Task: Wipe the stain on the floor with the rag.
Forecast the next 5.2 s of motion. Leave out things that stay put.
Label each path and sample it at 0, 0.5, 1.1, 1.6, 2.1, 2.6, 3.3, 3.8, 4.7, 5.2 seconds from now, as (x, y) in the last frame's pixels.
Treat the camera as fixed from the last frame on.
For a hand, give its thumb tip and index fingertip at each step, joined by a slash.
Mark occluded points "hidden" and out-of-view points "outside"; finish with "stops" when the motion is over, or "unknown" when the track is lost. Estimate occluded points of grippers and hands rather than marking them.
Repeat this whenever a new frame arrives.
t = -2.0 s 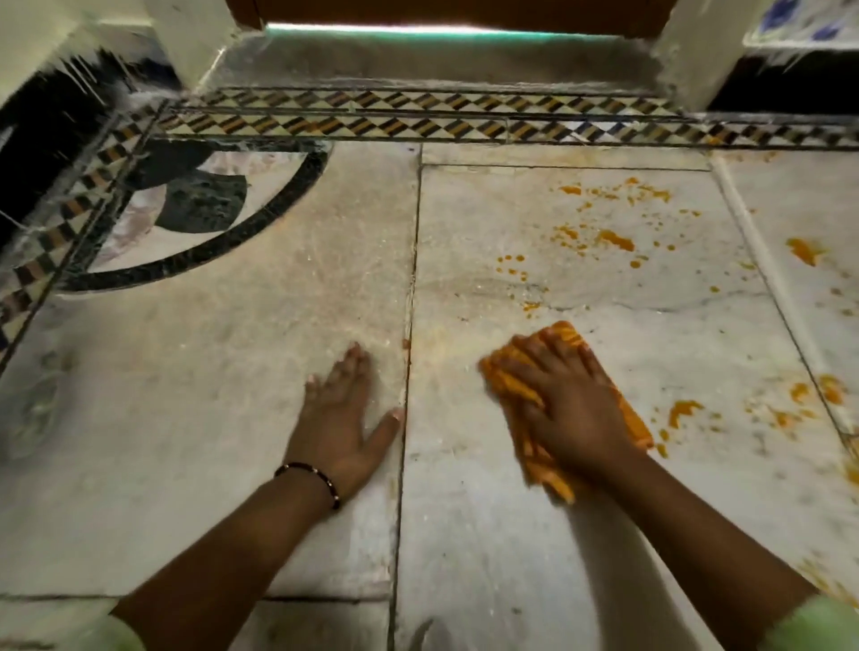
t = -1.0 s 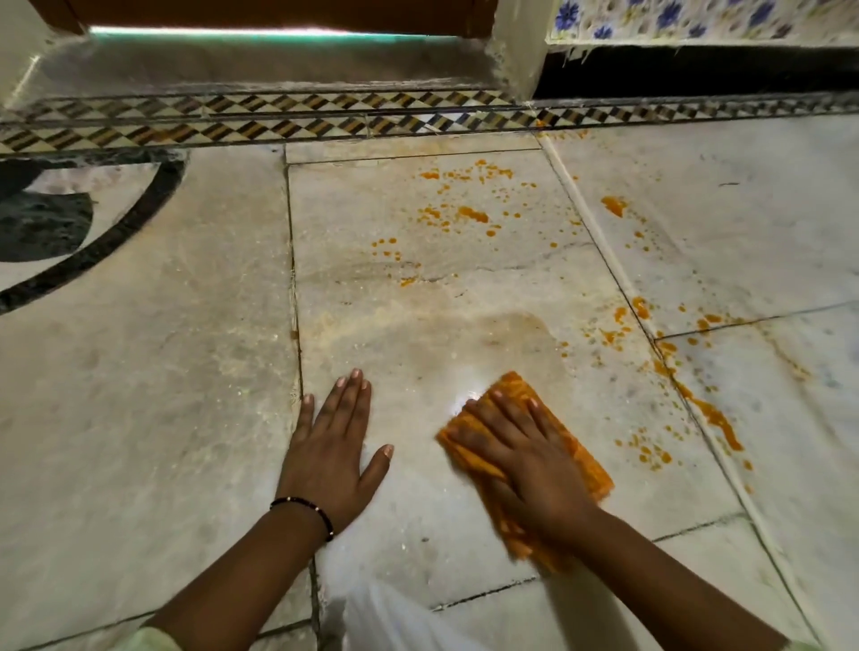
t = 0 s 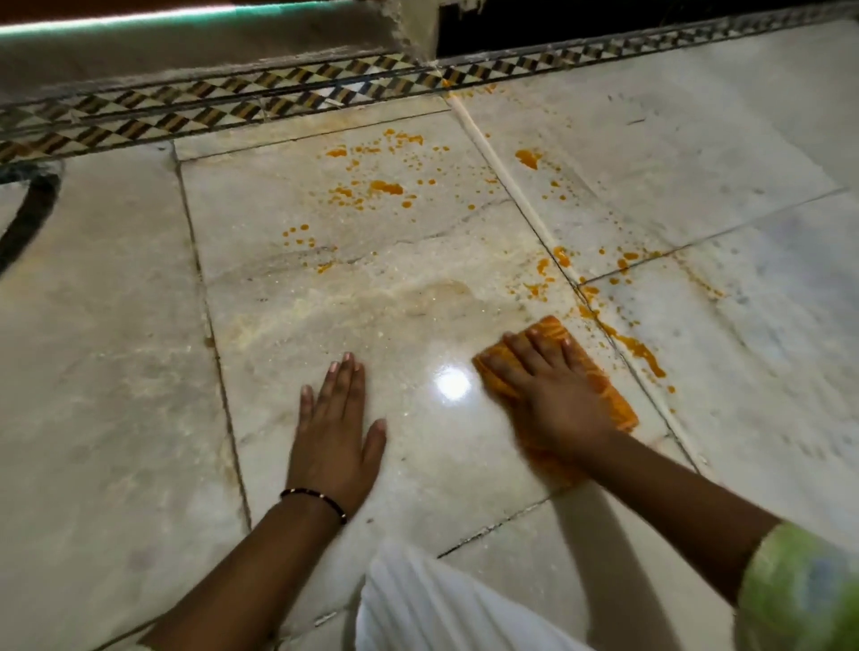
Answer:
orange rag: (554, 396) (602, 375) (629, 354) (646, 352) (614, 361) (590, 370) (520, 297) (537, 320) (374, 323) (357, 285)
left hand: (379, 417)/(356, 359) (456, 381)/(435, 324) (455, 381)/(434, 326) (454, 383)/(432, 328) (455, 382)/(434, 330) (455, 382)/(431, 329) (372, 373)/(338, 326) (377, 376)/(338, 327) (225, 326)/(226, 262) (194, 348)/(169, 292)
right hand: (502, 385)/(486, 344) (550, 355)/(546, 317) (581, 325)/(586, 292) (599, 330)/(600, 294) (572, 341)/(564, 303) (553, 376)/(531, 333) (477, 284)/(465, 253) (504, 318)/(481, 279) (328, 342)/(302, 309) (303, 269)/(310, 234)

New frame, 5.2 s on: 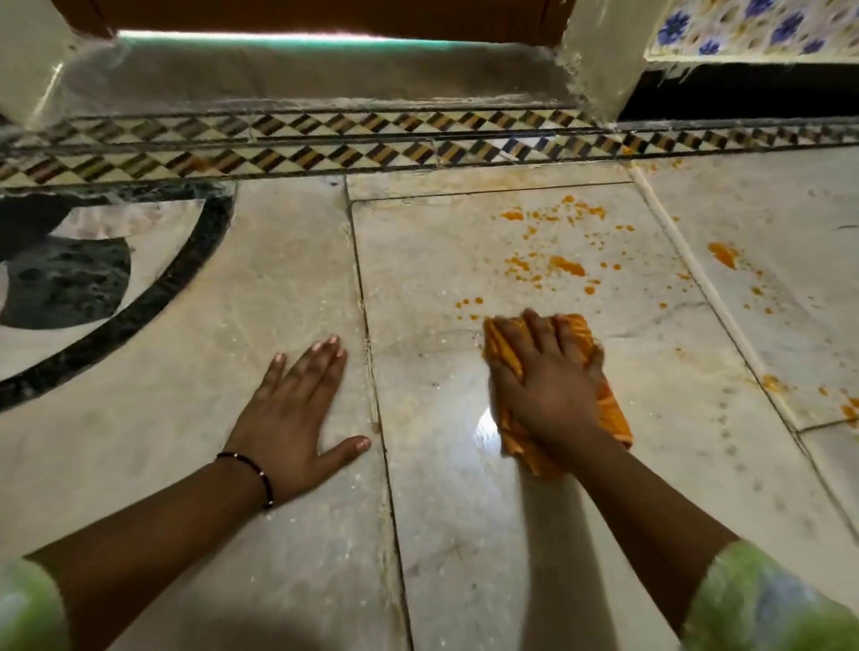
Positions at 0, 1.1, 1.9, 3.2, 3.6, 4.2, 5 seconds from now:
orange rag: (553, 389) (498, 334) (512, 452) (829, 439) (793, 443) (830, 494) outside
left hand: (369, 433)/(342, 353) (365, 435)/(339, 352) (364, 433)/(342, 351) (626, 453)/(592, 378) (623, 452)/(587, 375) (648, 452)/(608, 374) (737, 452)/(707, 378)
right hand: (495, 358)/(499, 313) (443, 310)/(440, 274) (463, 461)/(438, 409) (760, 433)/(760, 373) (748, 457)/(717, 403) (784, 510)/(746, 457) outside

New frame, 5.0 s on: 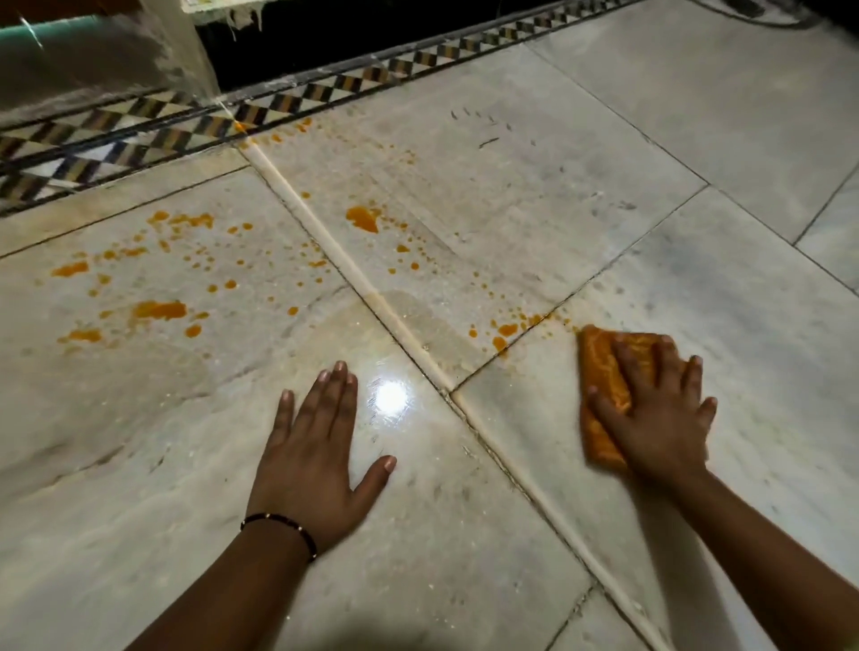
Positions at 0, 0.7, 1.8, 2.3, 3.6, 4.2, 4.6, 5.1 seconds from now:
orange rag: (636, 400) (571, 334) (573, 375) (599, 411) (531, 354) (474, 259) (462, 296) (401, 300)
left hand: (387, 451)/(349, 377) (387, 452)/(349, 379) (386, 452)/(348, 378) (388, 453)/(348, 379) (327, 427)/(294, 347) (332, 418)/(297, 344) stops
right hand: (590, 388)/(618, 337) (522, 321)/(546, 275) (534, 370)/(533, 319) (567, 402)/(557, 356) (499, 349)/(490, 294) (432, 255)/(443, 207) (434, 311)/(420, 259) (367, 312)/(360, 255)

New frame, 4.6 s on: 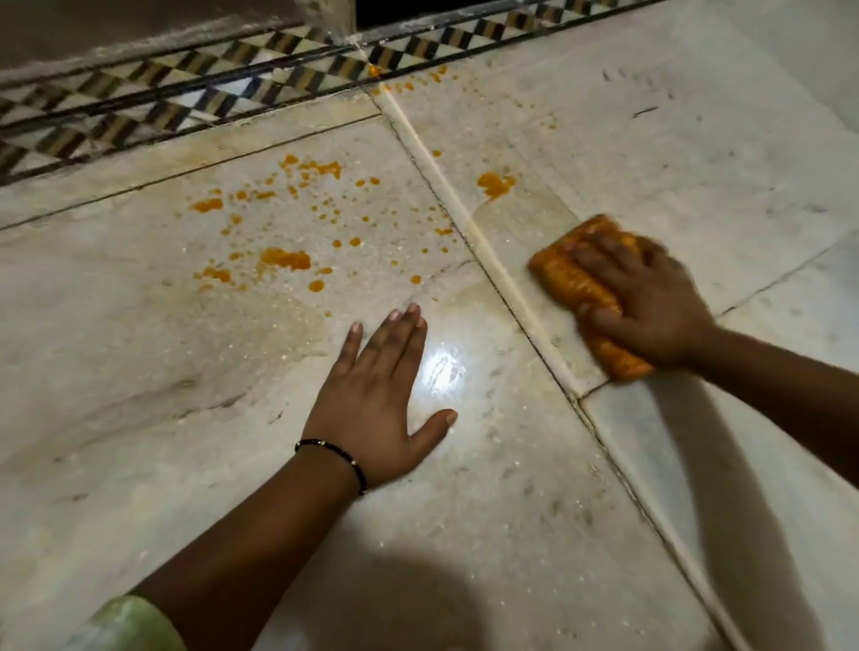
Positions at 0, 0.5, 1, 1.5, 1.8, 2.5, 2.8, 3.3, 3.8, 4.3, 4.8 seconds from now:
orange rag: (611, 293) (540, 287) (474, 312) (421, 290) (486, 309) (375, 280) (383, 318) (298, 320) (249, 299) (230, 278) (238, 272)
left hand: (451, 405)/(420, 318) (453, 405)/(422, 321) (328, 428)/(327, 311) (169, 389)/(106, 307) (163, 389)/(113, 323) (161, 391)/(108, 323) stops
right hand: (575, 306)/(563, 243) (502, 295)/(499, 229) (424, 324)/(418, 257) (361, 281)/(380, 226) (431, 287)/(464, 241) (314, 264)/(347, 211) (350, 338)/(334, 274) (254, 343)/(250, 275) (194, 318)/(182, 251) (161, 282)/(155, 221) (167, 272)/(163, 213)

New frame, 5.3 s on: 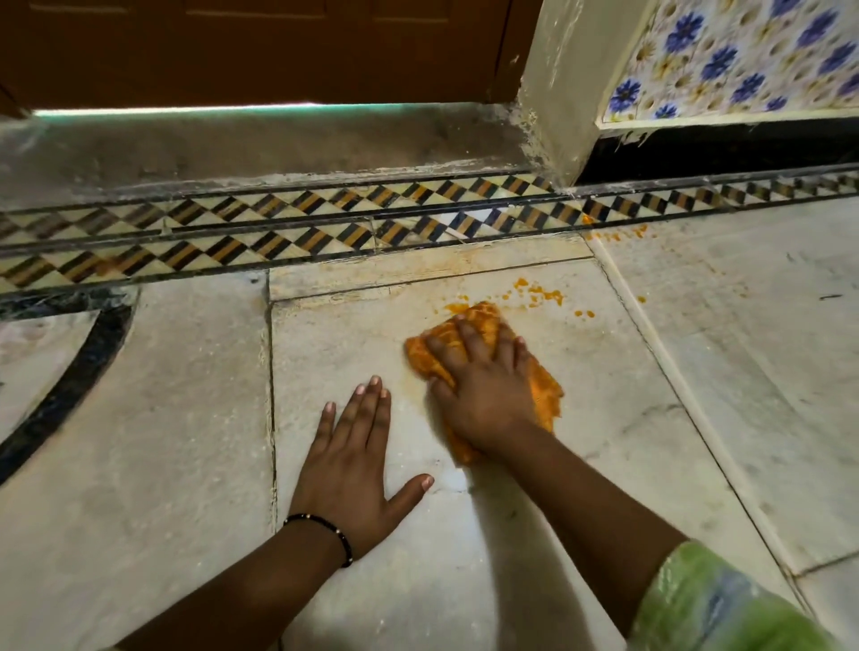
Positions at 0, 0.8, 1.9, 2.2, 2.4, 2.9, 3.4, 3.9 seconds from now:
orange rag: (483, 378) (592, 531) (556, 410) (441, 424) (554, 400) (561, 443) (516, 369) (494, 305)
left hand: (427, 466)/(383, 392) (426, 469)/(383, 394) (372, 456)/(316, 374) (372, 458)/(319, 376) (373, 456)/(317, 374) (371, 460)/(314, 373) (398, 349)/(355, 290) (403, 349)/(363, 305)
right hand: (431, 371)/(430, 323) (544, 549)/(529, 477) (511, 403)/(512, 354) (391, 419)/(385, 370) (513, 390)/(513, 342) (518, 431)/(523, 379) (478, 369)/(468, 321) (464, 312)/(446, 277)

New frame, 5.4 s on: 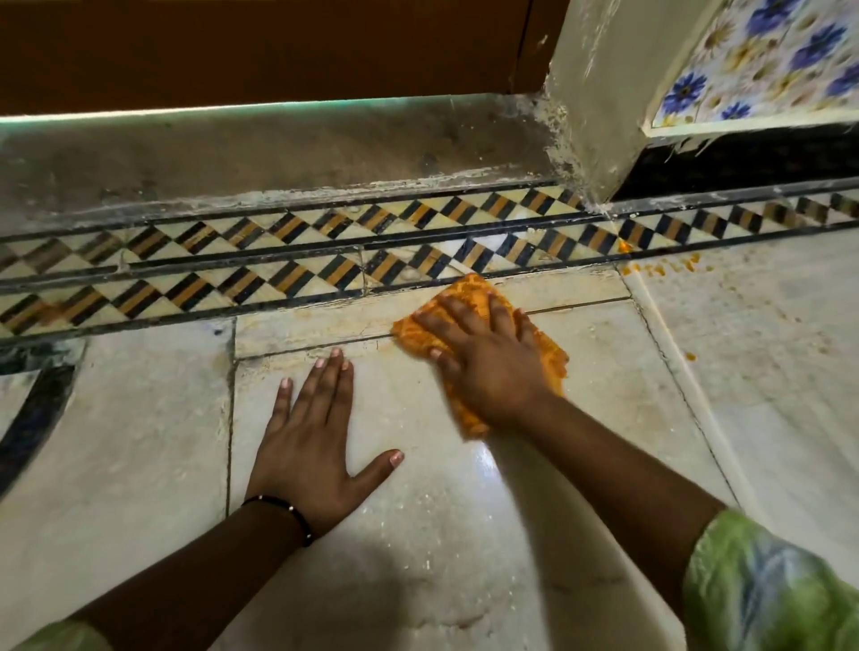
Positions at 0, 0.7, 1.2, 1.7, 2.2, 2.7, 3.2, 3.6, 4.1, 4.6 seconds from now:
orange rag: (481, 352) (697, 454) (774, 487) (828, 446) (827, 446) outside outside outside (844, 407) (804, 374)
left hand: (396, 441)/(344, 359) (404, 446)/(352, 357) (617, 429)/(564, 336) (623, 431)/(564, 336) (621, 431)/(565, 336) (616, 434)/(565, 342) (696, 430)/(649, 340) (707, 424)/(664, 345) (697, 422)/(651, 354) (691, 427)/(647, 355)
right hand: (433, 344)/(425, 299) (649, 431)/(645, 375) (712, 461)/(707, 403) (779, 409)/(776, 368) (778, 410)/(775, 368) (837, 459)/(826, 410) (847, 483)/(858, 436) (826, 418)/(823, 372) (798, 393)/(785, 343) (760, 362)/(745, 316)

